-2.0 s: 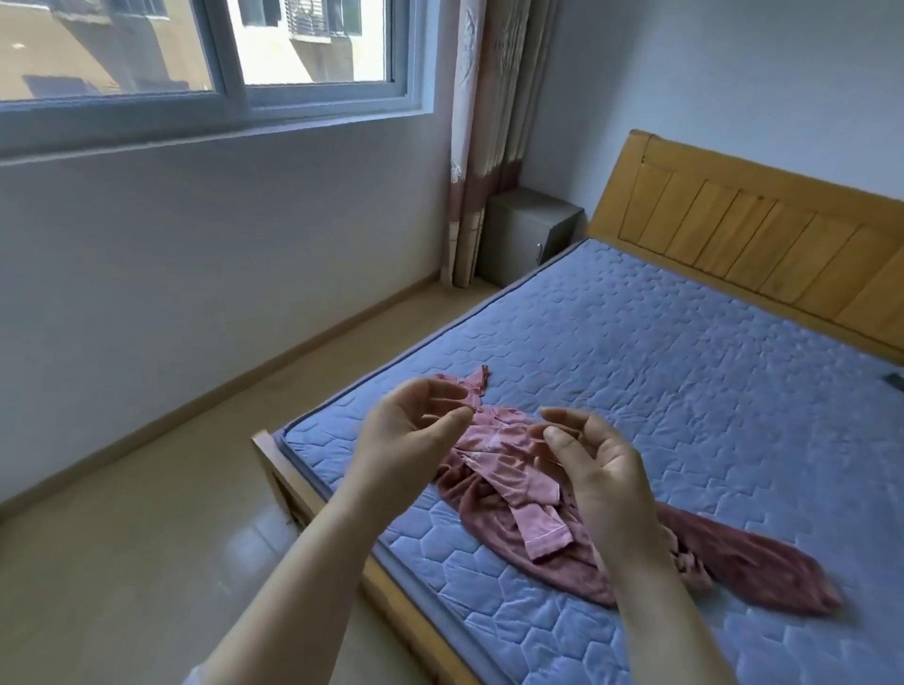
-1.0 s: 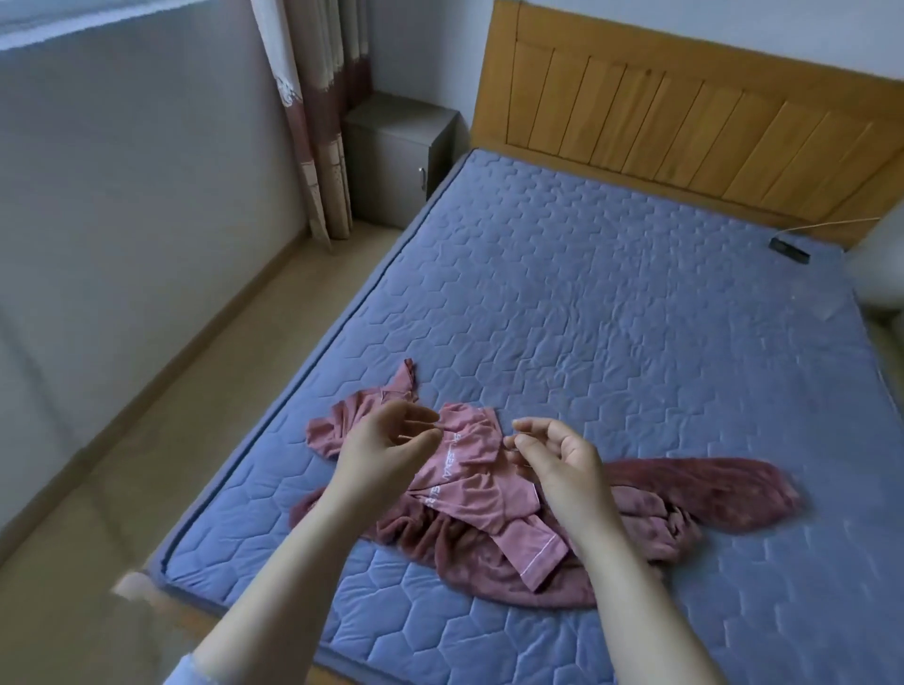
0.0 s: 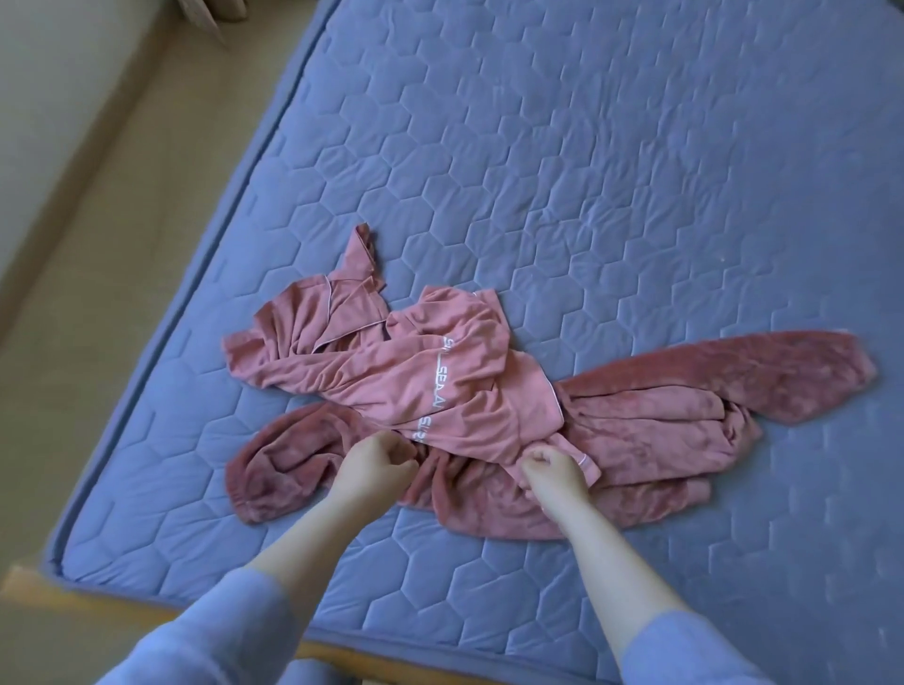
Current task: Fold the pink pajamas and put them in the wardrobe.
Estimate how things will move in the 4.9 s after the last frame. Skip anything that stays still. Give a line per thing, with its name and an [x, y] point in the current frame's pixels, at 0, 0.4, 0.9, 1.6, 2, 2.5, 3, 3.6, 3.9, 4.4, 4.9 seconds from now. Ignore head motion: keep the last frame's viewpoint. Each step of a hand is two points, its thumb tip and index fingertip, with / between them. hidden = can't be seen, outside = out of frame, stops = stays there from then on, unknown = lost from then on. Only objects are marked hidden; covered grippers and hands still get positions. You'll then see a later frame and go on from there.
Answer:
pink pajama shirt with white piping: [424, 379] [424, 379] [426, 373] [432, 364] [430, 378] [428, 367] [414, 378] [400, 431] [446, 396] hidden hidden
left hand: [409, 463]/[410, 466] [434, 418]/[434, 410] [464, 422]/[465, 409] [491, 381]/[468, 398] [432, 443]/[429, 431] [492, 384]/[473, 398] [403, 437]/[409, 450] [410, 350]/[425, 369] [557, 111]/[569, 167] unknown
right hand: [523, 467]/[522, 481] [530, 431]/[546, 424] [529, 426]/[556, 417] [500, 481]/[522, 493] [501, 487]/[525, 505] [498, 449]/[496, 457] [496, 474]/[490, 473] [550, 369]/[542, 361] [652, 218]/[642, 145] unknown

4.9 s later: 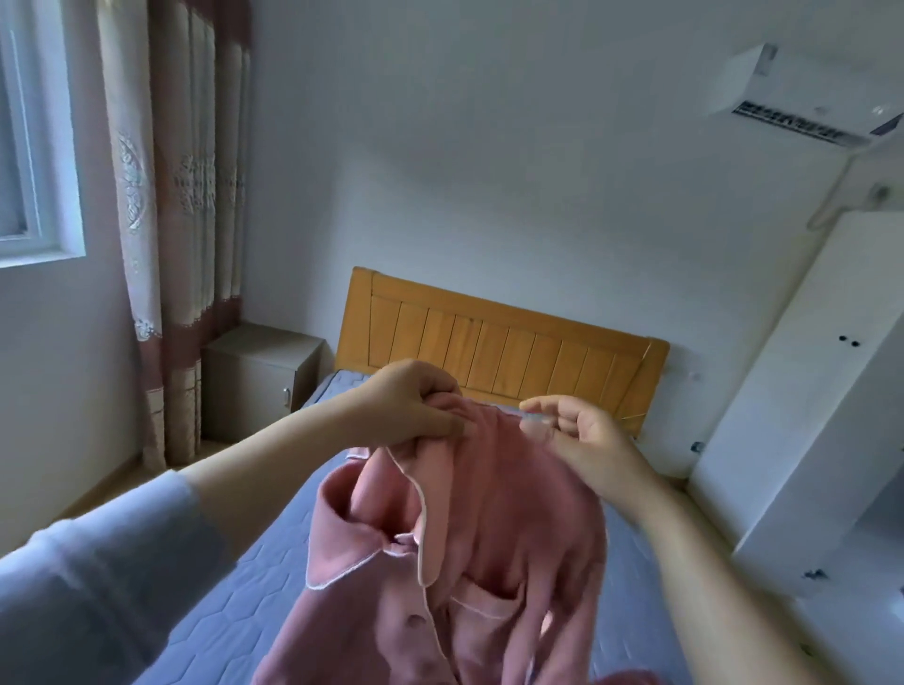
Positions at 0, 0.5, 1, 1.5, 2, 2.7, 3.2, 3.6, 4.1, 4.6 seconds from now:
pink pajama shirt with white piping: [459, 551] [395, 537] [462, 560] [469, 545] [452, 548] outside hidden outside outside outside
left hand: [468, 427]/[443, 419] [482, 419]/[471, 417] [425, 451]/[428, 450] [425, 414]/[416, 427] [382, 350]/[380, 354] [400, 530]/[284, 559] unknown
right hand: [520, 420]/[516, 415] [486, 428]/[472, 424] [545, 336]/[536, 355] [626, 356]/[616, 370] [610, 389]/[626, 437] [817, 566]/[774, 588] unknown

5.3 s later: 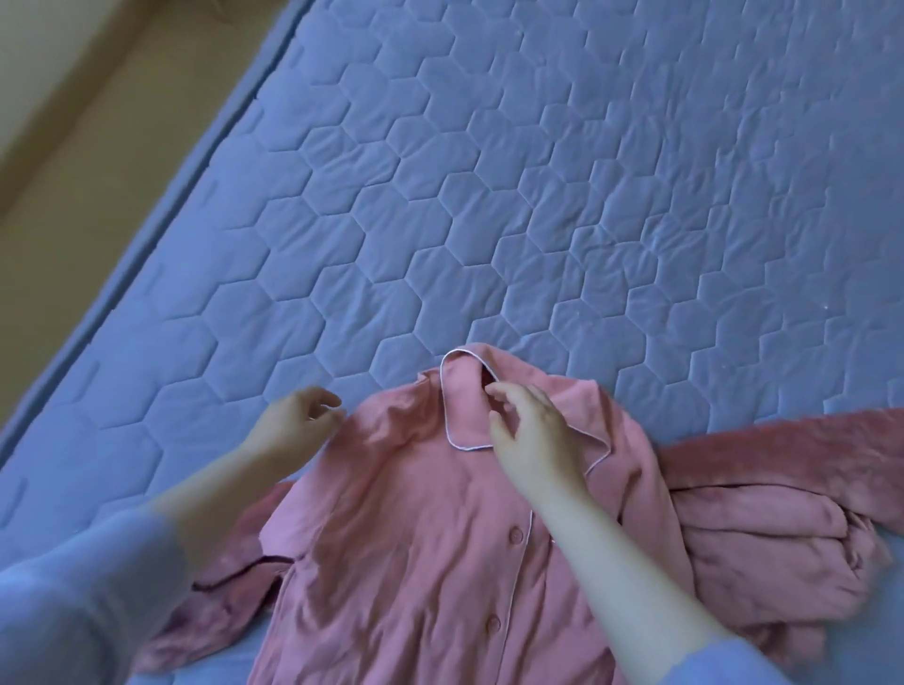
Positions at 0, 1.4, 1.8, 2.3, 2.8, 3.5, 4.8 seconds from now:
pink pajama shirt with white piping: [473, 551] [459, 604] [461, 625] [420, 649] [321, 592] [277, 572] [311, 531]
left hand: [336, 413]/[338, 407] [398, 526]/[388, 499] [388, 570]/[375, 575] [335, 532]/[337, 558] [69, 404]/[86, 379] outside outside
right hand: [496, 415]/[486, 391] [513, 514]/[510, 499] [470, 509]/[506, 525] [422, 440]/[410, 447] [270, 370]/[267, 367] [258, 389]/[277, 367] [207, 467]/[244, 425]

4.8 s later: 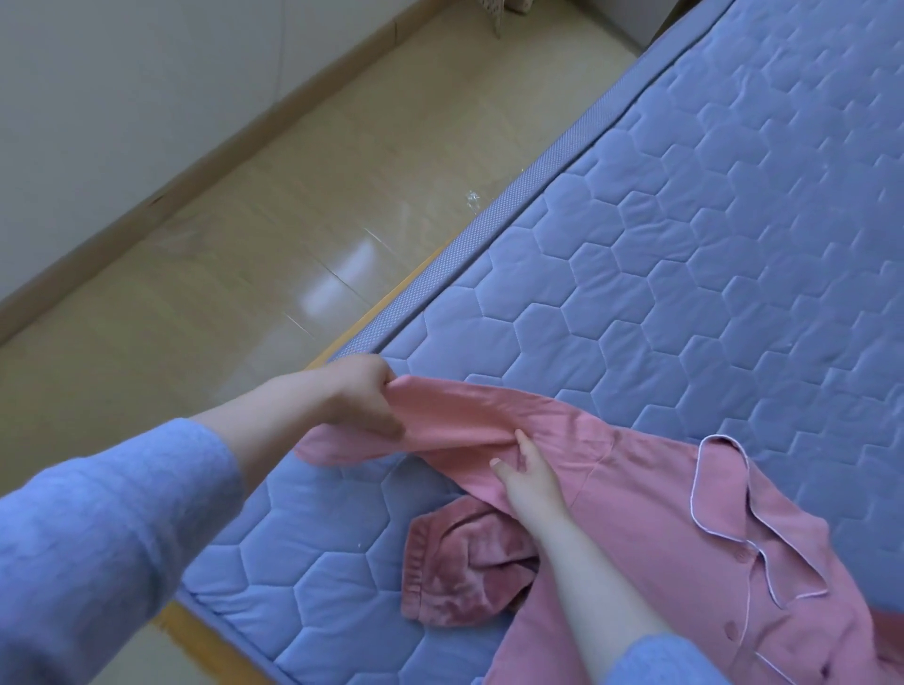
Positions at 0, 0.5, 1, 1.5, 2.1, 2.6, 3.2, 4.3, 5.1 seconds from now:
pink pajama shirt with white piping: [657, 579] [728, 631] outside outside [690, 679] outside outside outside outside
left hand: [402, 430]/[380, 418] [553, 412]/[535, 438] [750, 581]/[747, 599] [577, 557]/[545, 492] [574, 559]/[571, 533] [550, 566]/[575, 544] [659, 610]/[645, 578] outside outside
right hand: [494, 460]/[515, 431] [581, 492]/[582, 472] [752, 614]/[723, 601] [706, 593]/[708, 581] [698, 636]/[757, 605] outside outside outside outside

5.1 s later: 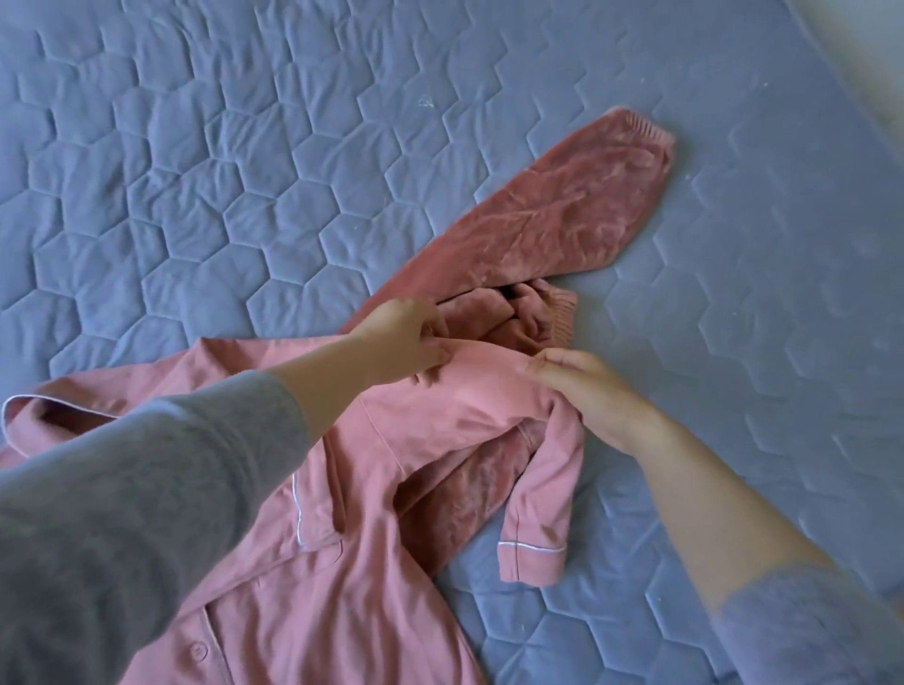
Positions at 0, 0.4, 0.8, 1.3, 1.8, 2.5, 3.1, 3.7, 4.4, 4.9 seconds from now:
pink pajama shirt with white piping: [311, 544] [344, 520] [363, 501] [382, 506] [412, 461] [463, 435] outside outside [104, 656] [120, 675]
left hand: [439, 351]/[439, 348] [434, 310]/[435, 317] [496, 331]/[503, 333] [563, 322]/[570, 326] [560, 303]/[553, 288] [707, 260]/[700, 267] [362, 269]/[374, 274] outside outside outside
right hand: [517, 365]/[533, 387] [604, 354]/[600, 344] [626, 392]/[633, 358] [690, 358]/[692, 349] [673, 346]/[676, 360] [875, 267]/[891, 258] [480, 371]/[497, 363] outside outside [71, 609]/[40, 600]

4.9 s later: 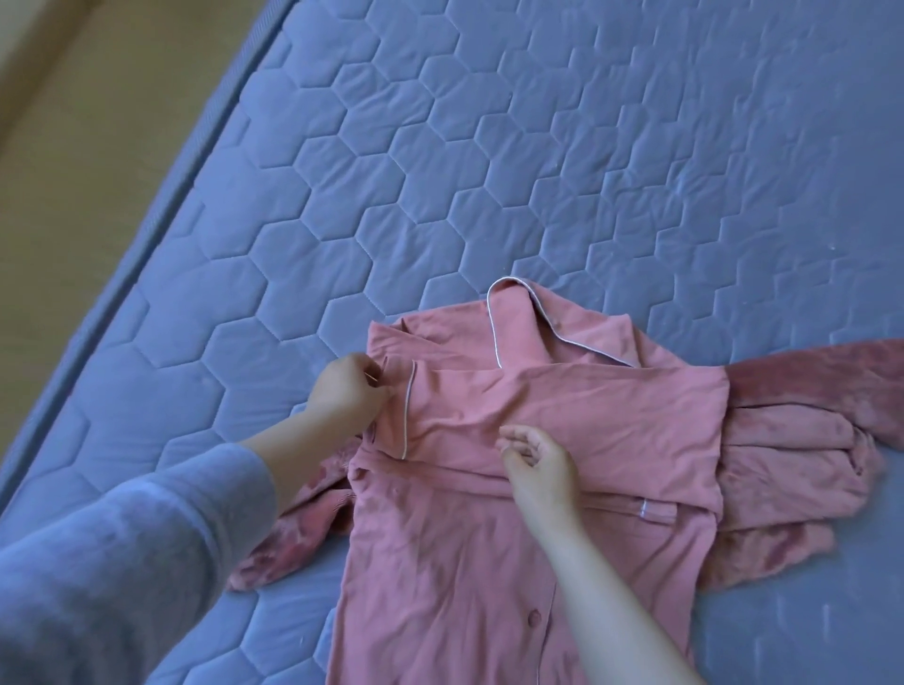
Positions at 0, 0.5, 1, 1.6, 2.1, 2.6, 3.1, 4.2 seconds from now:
pink pajama shirt with white piping: [508, 516] [535, 492] [540, 474] [545, 449] [538, 447] [543, 438] [547, 437] outside
left hand: [385, 386]/[379, 378] [477, 383]/[474, 351] [516, 342]/[492, 321] [538, 283]/[544, 285] [517, 298]/[512, 282] [549, 242]/[545, 243] [518, 294]/[507, 294] outside/[498, 681]
right hand: [504, 449]/[498, 431] [598, 421]/[588, 401] [624, 373]/[648, 347] [633, 280]/[635, 271] [601, 325]/[622, 326] [616, 305]/[624, 316] [642, 333]/[661, 337] [732, 674]/[765, 684]

